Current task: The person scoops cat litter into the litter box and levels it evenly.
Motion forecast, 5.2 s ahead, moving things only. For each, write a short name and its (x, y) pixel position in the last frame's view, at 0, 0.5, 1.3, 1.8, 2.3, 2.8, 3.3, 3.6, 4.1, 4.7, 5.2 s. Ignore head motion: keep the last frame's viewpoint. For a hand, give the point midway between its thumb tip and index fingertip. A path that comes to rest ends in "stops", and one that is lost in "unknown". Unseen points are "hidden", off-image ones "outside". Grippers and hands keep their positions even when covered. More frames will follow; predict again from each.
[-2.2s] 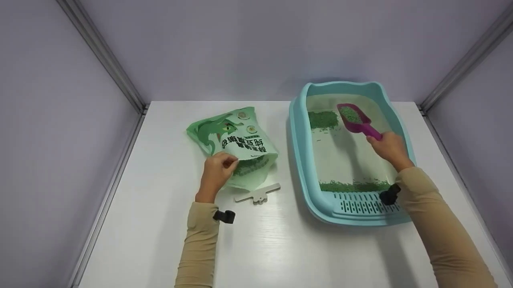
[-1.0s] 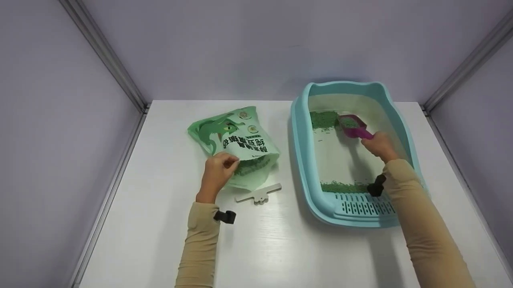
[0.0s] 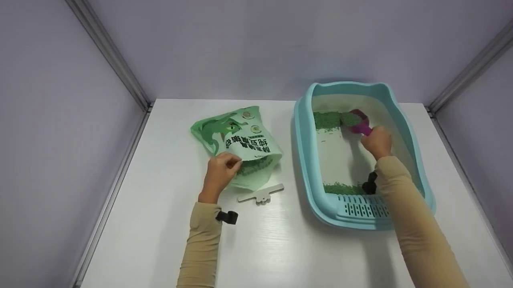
magenta plastic scoop: (360, 123) (364, 125) (377, 120) (383, 120) (384, 122) (384, 126) (381, 128) (378, 127) (375, 129) (373, 134) (368, 138)
right hand: (367, 138) (373, 139) (386, 135) (393, 137) (395, 135) (394, 142) (394, 145) (392, 147) (390, 149) (389, 153) (386, 156)

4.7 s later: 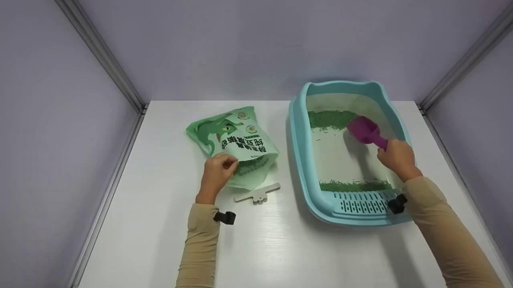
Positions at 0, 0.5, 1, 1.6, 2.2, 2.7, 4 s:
magenta plastic scoop: (367, 132) (362, 136) (358, 142) (354, 146) (350, 152) (347, 155) (342, 155)
right hand: (383, 150) (379, 153) (377, 159) (374, 163) (370, 169) (368, 173) (367, 179)

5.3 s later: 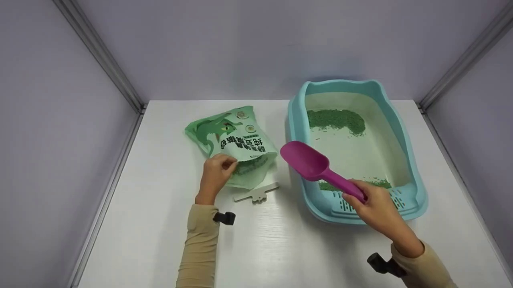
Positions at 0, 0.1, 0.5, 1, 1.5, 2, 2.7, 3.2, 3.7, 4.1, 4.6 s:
magenta plastic scoop: (314, 166) (312, 167) (303, 172) (293, 178) (281, 182) (270, 185) (260, 185) (255, 186) (251, 185) (245, 178) (242, 173)
right hand: (343, 189) (341, 189) (331, 193) (320, 197) (306, 201) (294, 201) (280, 197) (276, 196) (269, 196) (259, 192) (252, 186)

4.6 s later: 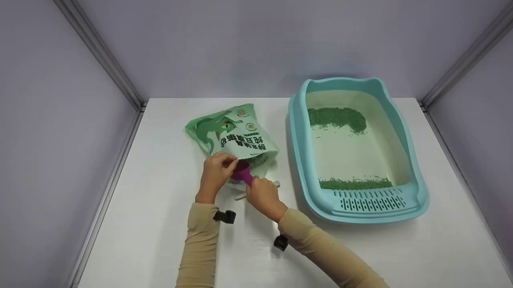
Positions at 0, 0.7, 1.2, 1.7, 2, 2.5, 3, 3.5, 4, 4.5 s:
magenta plastic scoop: (242, 171) (242, 168) (244, 167) (244, 168) (246, 169) (248, 171) (252, 175) (255, 176) (257, 177) (259, 183)
right hand: (253, 185) (252, 180) (255, 179) (255, 183) (256, 182) (260, 189) (265, 193) (269, 195) (274, 199) (278, 204)

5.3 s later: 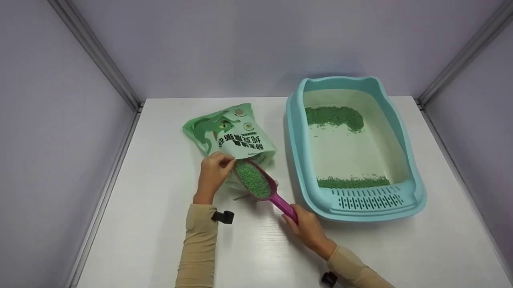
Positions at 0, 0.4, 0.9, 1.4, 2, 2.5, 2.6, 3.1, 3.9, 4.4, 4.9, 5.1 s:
magenta plastic scoop: (264, 188) (268, 189) (278, 181) (284, 175) (294, 167) (302, 158) (303, 157) (315, 152) (330, 141) (338, 138) (345, 136) (347, 134)
right hand: (286, 211) (293, 214) (302, 208) (308, 203) (317, 195) (325, 188) (327, 188) (336, 182) (350, 169) (357, 166) (362, 163) (363, 162)

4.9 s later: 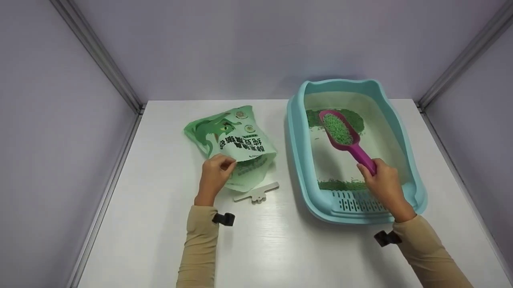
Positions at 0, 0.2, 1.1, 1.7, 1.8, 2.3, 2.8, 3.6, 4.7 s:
magenta plastic scoop: (345, 138) (347, 137) (356, 128) (358, 123) (357, 123) (358, 126) (360, 131) (361, 137) (350, 135)
right hand: (362, 165) (364, 164) (374, 152) (372, 144) (372, 144) (372, 144) (373, 148) (373, 148) (360, 141)

